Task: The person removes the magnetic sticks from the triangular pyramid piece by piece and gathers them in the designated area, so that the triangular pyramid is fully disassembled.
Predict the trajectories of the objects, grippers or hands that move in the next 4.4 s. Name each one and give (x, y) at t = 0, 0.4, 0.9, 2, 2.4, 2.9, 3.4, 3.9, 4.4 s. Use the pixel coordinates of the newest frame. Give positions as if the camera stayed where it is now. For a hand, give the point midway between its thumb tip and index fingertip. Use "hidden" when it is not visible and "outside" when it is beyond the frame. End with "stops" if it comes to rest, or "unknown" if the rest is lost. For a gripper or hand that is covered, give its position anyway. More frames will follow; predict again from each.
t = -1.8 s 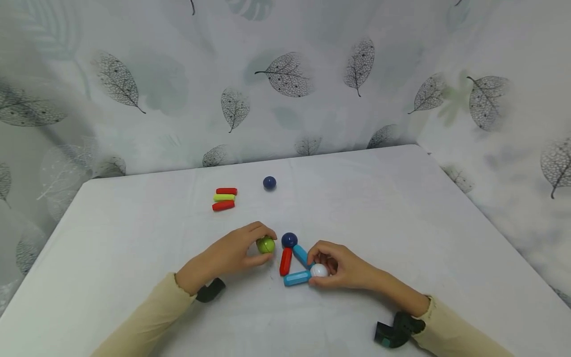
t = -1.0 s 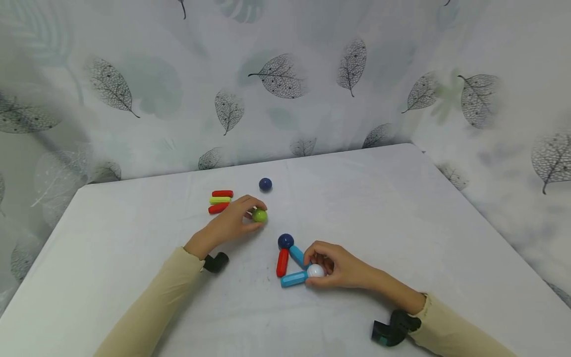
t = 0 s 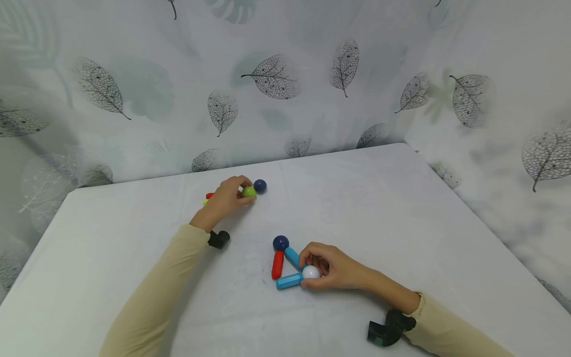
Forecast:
red magnetic stick: (277, 265) (277, 265) (277, 265) (277, 265) (277, 264) (274, 257) (270, 252) (267, 248) (263, 246)
left hand: (255, 194) (255, 192) (254, 189) (270, 236) (279, 260) (278, 259) (279, 252) (277, 250) (274, 248)

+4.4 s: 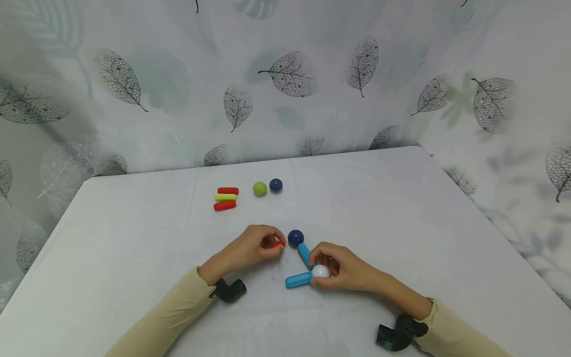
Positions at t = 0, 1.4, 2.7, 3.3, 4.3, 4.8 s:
red magnetic stick: (275, 244) (224, 211) hidden (223, 213) stops
left hand: (286, 247) (234, 212) (256, 218) (286, 235) (302, 248) (300, 248)

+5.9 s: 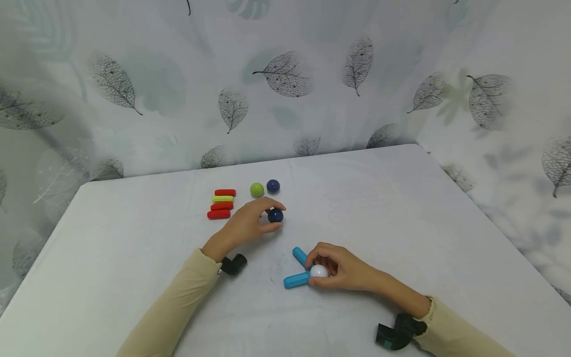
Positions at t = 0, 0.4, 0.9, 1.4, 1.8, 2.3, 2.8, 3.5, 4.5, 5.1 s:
dark blue ball: (275, 215) (266, 204) stops
light blue magnetic stick: (301, 257) (301, 257) (301, 257) (301, 257) (301, 257) (301, 257) (301, 257) (298, 262) (297, 258) (274, 245)
left hand: (284, 219) (274, 206) (273, 201) (271, 199) (269, 206) (282, 233) (301, 274) (308, 266) (305, 262) (280, 249)

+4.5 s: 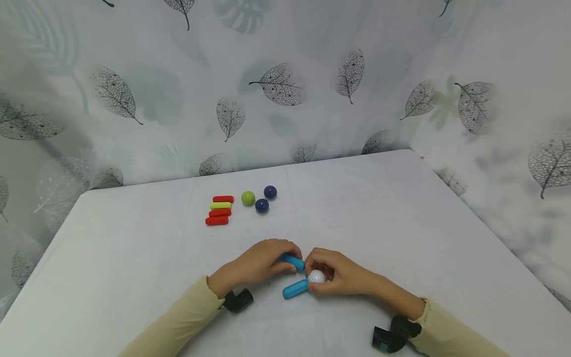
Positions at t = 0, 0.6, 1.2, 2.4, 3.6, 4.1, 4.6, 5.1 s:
light blue magnetic stick: (293, 261) (271, 248) (241, 238) (212, 228) stops
left hand: (301, 266) (277, 253) (248, 242) (218, 229) (270, 255) (293, 282) (295, 288) (296, 287)

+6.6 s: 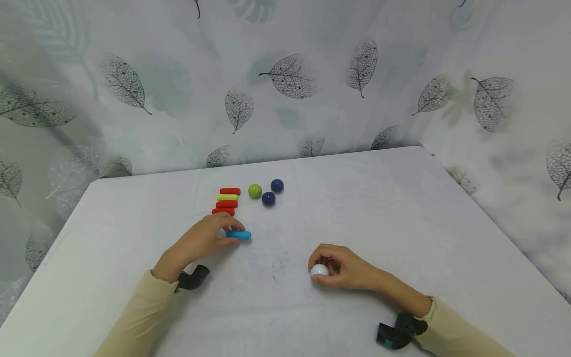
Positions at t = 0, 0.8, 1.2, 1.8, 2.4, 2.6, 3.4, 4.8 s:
light blue magnetic stick: (238, 235) (217, 229) stops
white ball: (319, 272) (319, 271) (320, 271) (318, 271) (318, 271) (318, 270) hidden (266, 222)
left hand: (243, 238) (219, 232) (219, 232) (232, 231) (274, 253) (287, 262) (324, 279) (271, 226)

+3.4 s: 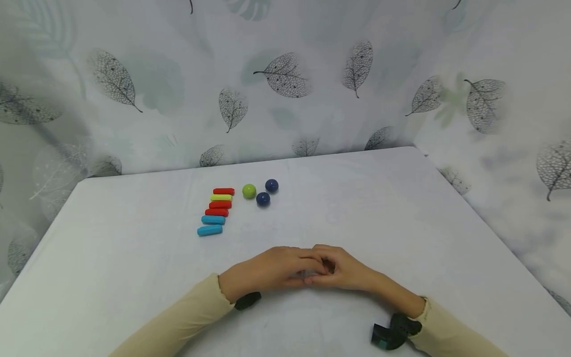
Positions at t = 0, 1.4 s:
left hand: (319, 280) (266, 227)

